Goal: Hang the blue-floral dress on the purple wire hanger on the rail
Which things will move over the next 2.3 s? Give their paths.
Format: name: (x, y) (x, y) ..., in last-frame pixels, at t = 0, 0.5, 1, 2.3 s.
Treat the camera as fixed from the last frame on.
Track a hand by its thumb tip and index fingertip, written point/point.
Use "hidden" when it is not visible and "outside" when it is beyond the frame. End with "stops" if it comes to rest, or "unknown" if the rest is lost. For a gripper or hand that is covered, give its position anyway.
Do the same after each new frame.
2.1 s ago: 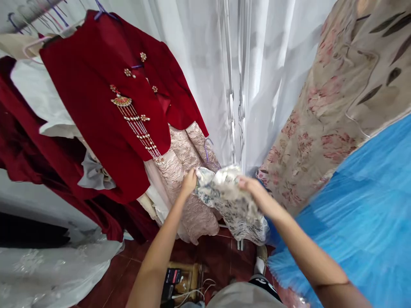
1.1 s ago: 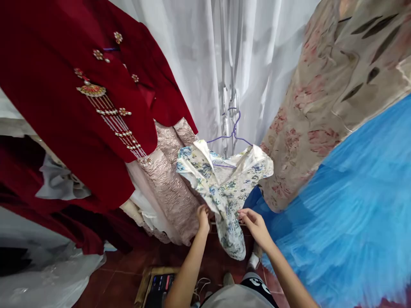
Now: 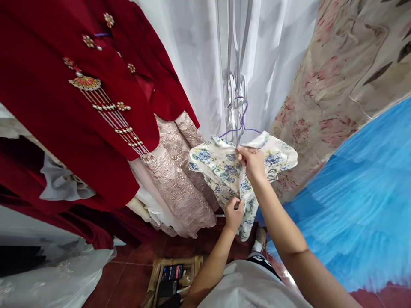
white blue-floral dress: (239, 174) (244, 182) (232, 175) (252, 205)
left hand: (244, 200)/(242, 206) (230, 161)/(232, 152) (194, 132)/(195, 138) (215, 187)/(218, 190)
right hand: (237, 149)/(239, 159) (242, 143)/(243, 152) (234, 169)/(236, 175) (273, 166)/(271, 155)

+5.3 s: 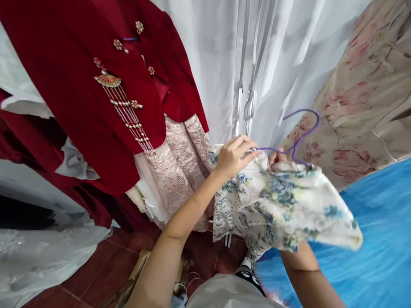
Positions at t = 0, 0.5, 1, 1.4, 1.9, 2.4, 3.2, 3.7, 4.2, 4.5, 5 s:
white blue-floral dress: (276, 205) (217, 202) (230, 196) (240, 180) (239, 181) (238, 190) (241, 201) (247, 196) (243, 181) (235, 190) (240, 223)

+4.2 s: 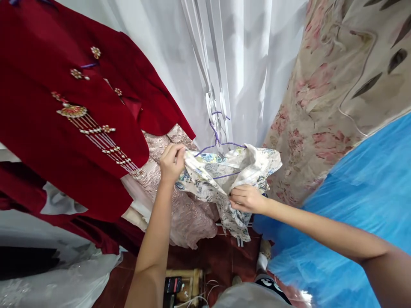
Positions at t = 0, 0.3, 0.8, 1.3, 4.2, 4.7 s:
white blue-floral dress: (231, 184) (226, 193) (236, 227) (265, 232) (227, 186) (229, 187)
left hand: (182, 149)/(185, 151) (167, 179)/(171, 179) (221, 212)/(226, 211) (230, 232)/(228, 232) unknown
right hand: (229, 200)/(232, 204) (227, 206)/(229, 210) (217, 236)/(223, 233) (286, 182)/(292, 189) (226, 198)/(228, 197) (218, 196)/(221, 201)

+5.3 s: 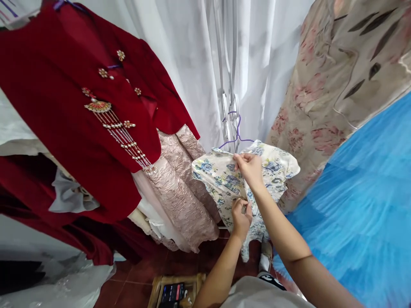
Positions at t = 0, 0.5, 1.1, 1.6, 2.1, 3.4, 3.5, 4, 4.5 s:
white blue-floral dress: (243, 184) (247, 184) (235, 172) (238, 199) (254, 221) (230, 198) (228, 200) (229, 204) (255, 184)
left hand: (249, 204)/(250, 209) (230, 171)/(232, 163) (199, 140)/(199, 144) (201, 182)/(203, 187) (237, 212)/(236, 212) (217, 165)/(220, 166) (217, 162)/(219, 163) (224, 164)/(225, 169) (227, 164)/(227, 169)
right hand: (235, 154)/(235, 164) (240, 151)/(240, 160) (229, 174)/(234, 182) (226, 196)/(228, 195) (272, 189)/(268, 189) (246, 171)/(244, 173) (245, 173)/(243, 175) (251, 182)/(248, 182) (283, 150)/(280, 151)

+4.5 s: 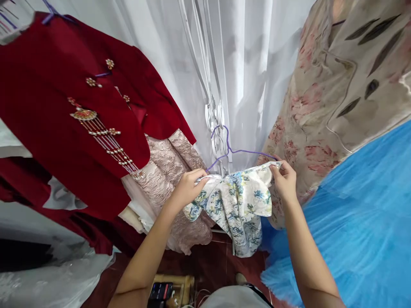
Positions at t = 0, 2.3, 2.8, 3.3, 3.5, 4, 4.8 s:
white blue-floral dress: (236, 202) hidden (224, 197) (221, 199) (222, 198) (230, 197) (232, 188)
purple wire hanger: (231, 157) hidden (217, 159) stops
right hand: (273, 166)/(271, 166) (251, 249)/(247, 253) (229, 218)/(233, 214) (223, 208)/(226, 211) (222, 208)/(225, 208) (225, 219)/(226, 223) (223, 192)/(227, 196)

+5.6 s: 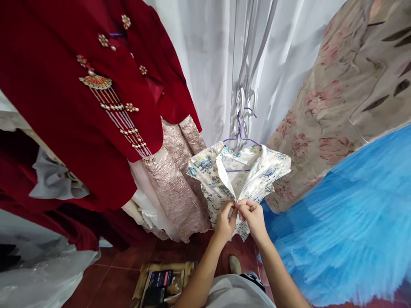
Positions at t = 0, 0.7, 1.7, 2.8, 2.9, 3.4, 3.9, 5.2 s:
white blue-floral dress: (239, 184) (243, 186) (247, 176) (243, 179) (242, 178) (248, 180) (242, 202) (274, 219)
left hand: (236, 209)/(238, 208) (239, 214)/(240, 214) (204, 141)/(203, 142) (234, 207)/(236, 203) (232, 205)/(233, 202) (195, 164)/(195, 163) unknown
right hand: (237, 203)/(237, 209) (240, 155)/(242, 160) (242, 193)/(244, 196) (236, 202)/(236, 207) (236, 202)/(236, 208) (234, 202)/(235, 206) (233, 215)/(235, 217) (292, 222)/(294, 218)

